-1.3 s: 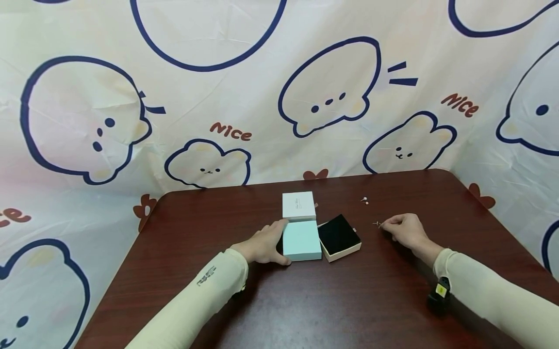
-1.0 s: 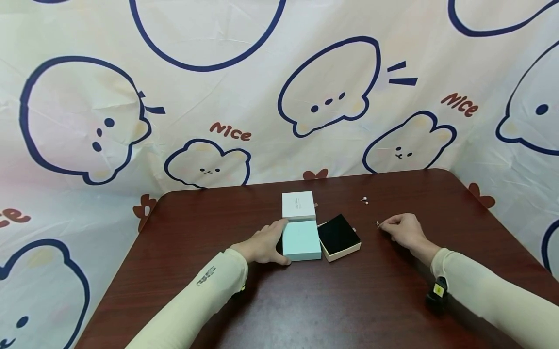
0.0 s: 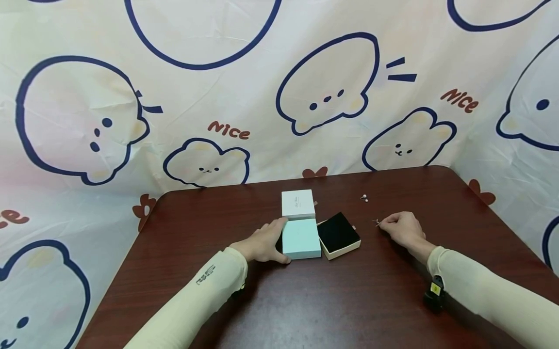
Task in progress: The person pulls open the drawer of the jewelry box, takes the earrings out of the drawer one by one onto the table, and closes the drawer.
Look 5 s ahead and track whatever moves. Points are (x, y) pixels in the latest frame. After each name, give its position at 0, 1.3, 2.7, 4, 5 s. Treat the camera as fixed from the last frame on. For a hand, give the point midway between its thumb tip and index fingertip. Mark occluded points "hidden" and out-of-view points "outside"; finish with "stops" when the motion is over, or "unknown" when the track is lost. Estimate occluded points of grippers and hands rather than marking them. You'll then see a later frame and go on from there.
right hand: (375, 226) (374, 225) (354, 223) (349, 225) (347, 228)

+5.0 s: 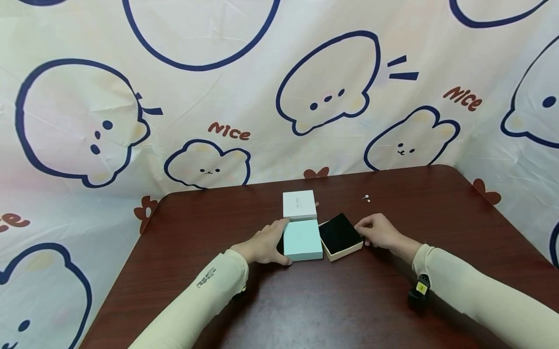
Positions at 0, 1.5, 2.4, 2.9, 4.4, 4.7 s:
jewelry box drawer with black lining: (341, 236) (336, 233) (333, 234) (330, 235) (325, 236) (325, 236)
right hand: (349, 229) (345, 230) (341, 234) (338, 234) (329, 236) (328, 234)

